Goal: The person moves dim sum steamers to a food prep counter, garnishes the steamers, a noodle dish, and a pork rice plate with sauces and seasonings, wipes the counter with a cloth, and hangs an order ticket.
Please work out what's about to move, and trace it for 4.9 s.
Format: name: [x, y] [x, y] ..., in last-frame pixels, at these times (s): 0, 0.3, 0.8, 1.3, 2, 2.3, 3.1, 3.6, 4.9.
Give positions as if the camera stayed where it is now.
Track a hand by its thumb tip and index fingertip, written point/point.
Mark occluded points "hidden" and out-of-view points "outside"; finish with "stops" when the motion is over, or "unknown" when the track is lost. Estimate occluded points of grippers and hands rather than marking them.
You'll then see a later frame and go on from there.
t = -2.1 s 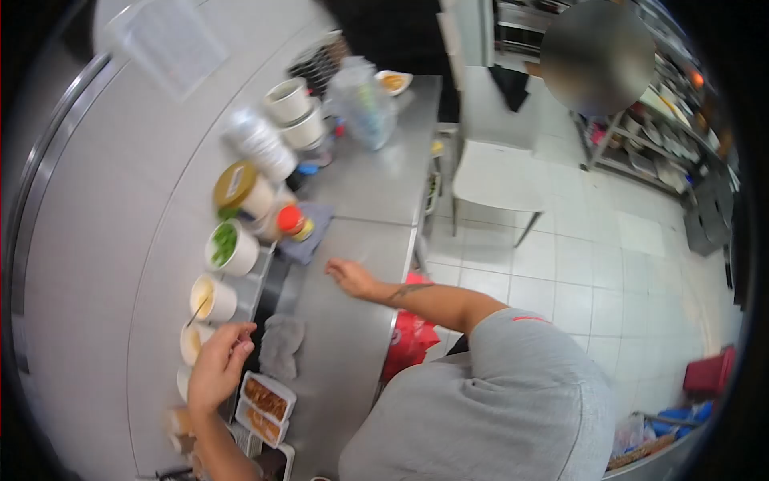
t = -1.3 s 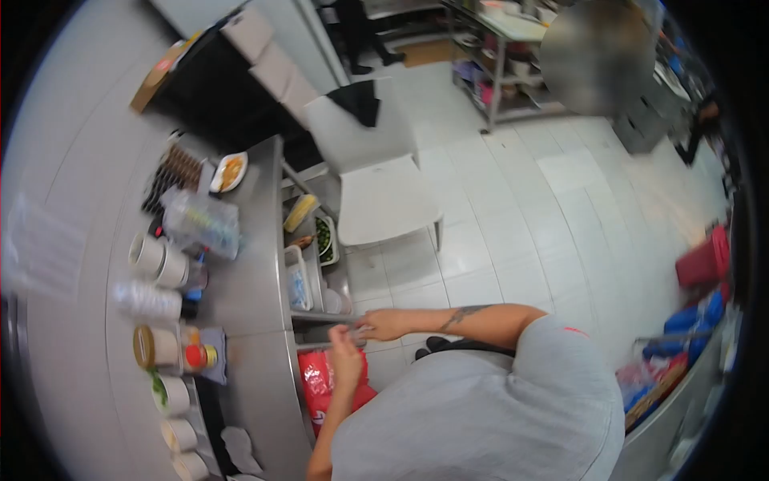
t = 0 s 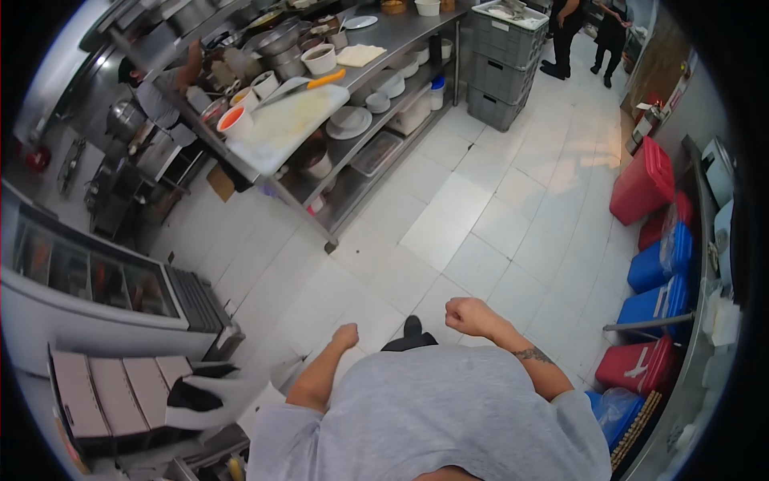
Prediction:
bamboo steamer of chicken feet: hidden hidden hidden hidden outside outside outside outside [406, 27]
bamboo steamer of chicken feet: hidden hidden hidden hidden outside outside outside outside [396, 14]
white plate: [359, 22] [359, 22] [359, 22] [359, 22] [359, 22] [359, 22] [359, 22] [359, 22] [409, 41]
left hand: [355, 332]/[354, 332] [390, 217]/[384, 220] [422, 130]/[419, 133] [407, 54]/[407, 56] [389, 47]/[388, 47] [387, 48]/[385, 47] [384, 46]/[382, 46] [383, 42]/[381, 45] [385, 34]/[384, 40]
right hand: [450, 315]/[455, 315] [487, 228]/[487, 227] [459, 66]/[459, 68] [429, 52]/[430, 53] [448, 38]/[447, 39] [449, 35]/[448, 37] [431, 29]/[427, 30] [412, 20]/[410, 22] [401, 10]/[395, 20]

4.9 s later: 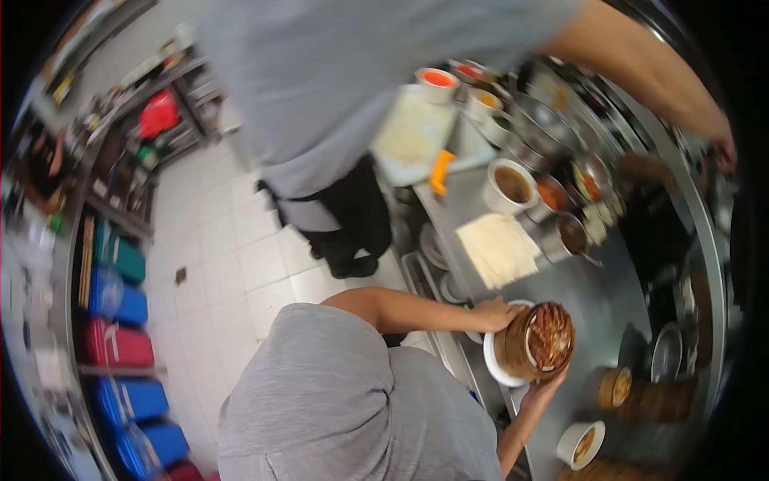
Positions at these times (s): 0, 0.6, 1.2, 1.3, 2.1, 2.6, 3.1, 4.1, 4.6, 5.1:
bamboo steamer of chicken feet: [509, 345] [188, 289] [126, 209] [121, 201] [101, 164] [102, 151] [104, 151] stops
bamboo steamer of chicken feet: [544, 338] [177, 257] [103, 200] [101, 190] [95, 154] [96, 143] stops
white plate: [497, 349] [228, 308] [135, 235] [130, 219] [110, 172] [107, 156] stops
squeeze bottle of dark sauce: hidden hidden hidden hidden hidden [125, 107] [125, 107] [125, 107] [124, 107] [94, 125]
left hand: [521, 307]/[522, 310] [187, 260]/[194, 243] [107, 223]/[112, 217] [104, 214]/[108, 211] [93, 172]/[97, 175] [91, 158]/[96, 161] [91, 155]/[94, 157] [121, 109]/[121, 108] [127, 104]/[121, 107] [95, 124]/[93, 123]
right hand: [568, 367]/[561, 355] [257, 250]/[265, 248] [136, 186]/[141, 192] [129, 177]/[134, 184] [106, 143]/[109, 149] [104, 133]/[105, 139] [104, 135]/[106, 141] [127, 110]/[125, 114] [153, 91]/[154, 90] [126, 106]/[127, 107]

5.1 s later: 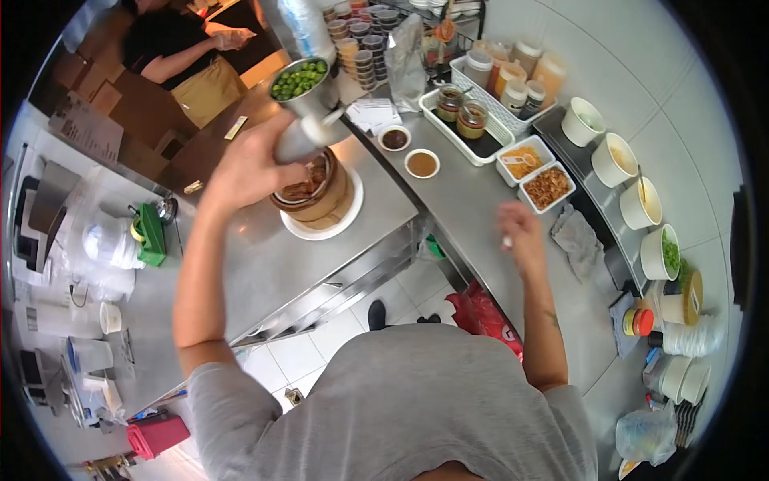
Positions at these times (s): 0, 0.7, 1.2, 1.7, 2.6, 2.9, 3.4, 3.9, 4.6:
bamboo steamer of chicken feet: [328, 208] [328, 208] [328, 208] [328, 208] [326, 193] [346, 202] [387, 234] [455, 244] [471, 224]
bamboo steamer of chicken feet: [305, 183] [300, 180] [291, 178] [249, 255] [261, 261] stops
white plate: [328, 220] [328, 220] [328, 220] [328, 220] [326, 219] [343, 228] [383, 258] [450, 265] [457, 243]
squeeze bottle of dark sauce: [300, 137] [240, 179] [247, 204] [208, 278] [242, 172] [262, 181] [404, 132] [492, 124] [495, 129]
crumpled white paper: [507, 242] [363, 190] hidden hidden hidden hidden hidden hidden [496, 274]
left hand: [302, 172]/[304, 128] [237, 198]/[242, 171] [244, 203]/[247, 173] [202, 281]/[205, 252] [253, 185]/[264, 164] [270, 196]/[285, 177] [413, 148]/[413, 108] [505, 137]/[492, 107] [503, 163]/[502, 155]
right hand: [504, 216]/[500, 213] [334, 192]/[339, 156] [307, 220]/[320, 149] [268, 291]/[277, 226] [350, 214]/[362, 199] [371, 228]/[383, 212] [424, 257]/[434, 241] [490, 276]/[499, 262] [495, 258]/[503, 241]

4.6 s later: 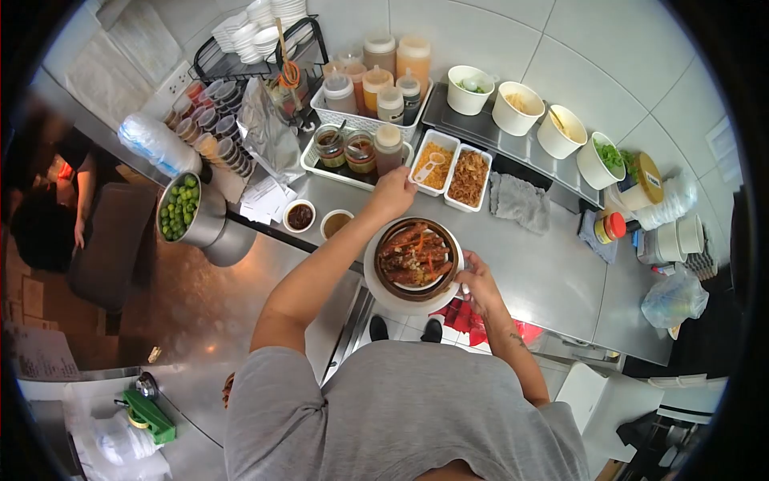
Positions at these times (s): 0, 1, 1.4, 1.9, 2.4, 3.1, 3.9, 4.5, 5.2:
bamboo steamer of chicken feet: [416, 257] [404, 236] [396, 236] [389, 231] [377, 215] [355, 211] [291, 336] [263, 361] [274, 359]
white plate: [413, 283] [400, 266] [394, 266] [389, 260] [378, 242] [358, 239] [313, 355] [280, 375] [290, 370]
small plastic spoon: hidden hidden hidden [352, 144] [347, 140] [332, 166] [244, 354] [221, 436] [225, 445]
crumpled white paper: [465, 289] [456, 273] [450, 273] [444, 268] [434, 252] [415, 241] [364, 322] [336, 358] [346, 361]
left hand: [414, 183]/[409, 174] [344, 135]/[348, 138] [348, 139]/[345, 140] [328, 142]/[329, 141] [324, 143]/[326, 140] [292, 163]/[294, 157] [214, 369]/[214, 365] [204, 444]/[202, 441] [217, 456]/[213, 454]
right hand: [457, 277]/[454, 255] [448, 262]/[443, 236] [441, 261]/[436, 238] [436, 256]/[429, 234] [425, 240]/[420, 218] [406, 230]/[397, 207] [348, 323]/[325, 306] [316, 355]/[299, 336] [329, 358]/[314, 339]

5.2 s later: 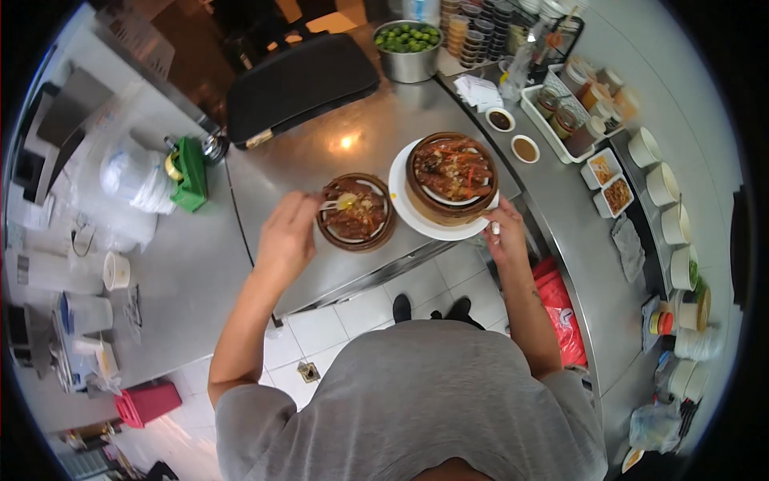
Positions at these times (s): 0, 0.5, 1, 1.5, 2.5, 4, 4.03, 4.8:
bamboo steamer of chicken feet: [451, 176] [466, 186] [479, 197] [452, 172] [337, 190] [426, 146] [434, 144] [455, 159]
bamboo steamer of chicken feet: [356, 212] [356, 212] [356, 212] [356, 212] [356, 212] [435, 191] stops
white plate: [441, 201] [493, 201] [528, 199] [499, 180] [463, 186] [463, 186] [463, 186] [421, 199]
small plastic spoon: [338, 203] [401, 138] [572, 107] hidden hidden hidden hidden hidden
left hand: [304, 212]/[312, 202] [368, 139]/[373, 137] [563, 93]/[565, 91] [466, 97]/[468, 89] [288, 209]/[297, 189] [369, 146]/[387, 151] [376, 145]/[394, 151] [294, 218]/[288, 210]
right hand: [487, 214]/[482, 193] [500, 213]/[494, 192] [496, 195]/[489, 176] [490, 193]/[497, 156] [379, 219]/[374, 162] [450, 199]/[463, 144] [455, 200]/[469, 144] [481, 191]/[483, 184]

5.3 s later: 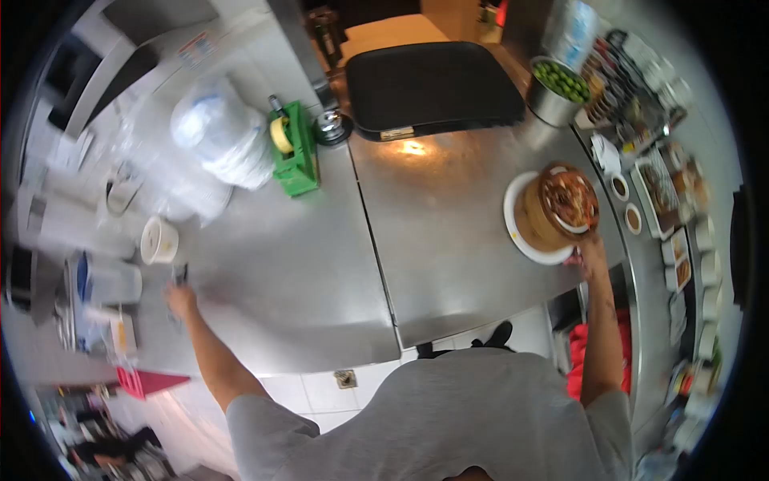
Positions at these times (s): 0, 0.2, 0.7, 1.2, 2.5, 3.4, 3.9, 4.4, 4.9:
bamboo steamer of chicken feet: [566, 202] [538, 180] [482, 151] [482, 149] [487, 136] stops
bamboo steamer of chicken feet: [538, 219] [518, 210] [471, 187] [475, 186] [478, 171] stops
white plate: [531, 224] [509, 213] [471, 197] [495, 197] [479, 181] stops
small gray cloth: [179, 283] [181, 282] [391, 223] hidden [422, 214] [422, 214] [403, 299] [409, 440] [362, 474]
wooden clothespin: [396, 132] [396, 132] [396, 132] [396, 132] hidden [427, 163] stops
crumpled white paper: hidden hidden hidden hidden hidden hidden hidden [494, 292] [379, 419]
left hand: [183, 285]/[170, 281] [185, 287]/[176, 284] [383, 204]/[379, 200] [447, 187]/[437, 167] [388, 147]/[391, 140] [411, 154]/[407, 157] [407, 287]/[402, 274] [393, 403]/[395, 393] [367, 448]/[356, 438]
right hand: [577, 229]/[572, 228] [553, 222]/[552, 212] [508, 199]/[511, 183] [508, 199]/[509, 180] [509, 191]/[513, 179] [511, 208]/[520, 194] [509, 211]/[510, 195] [474, 300]/[464, 283] [373, 425]/[356, 420]

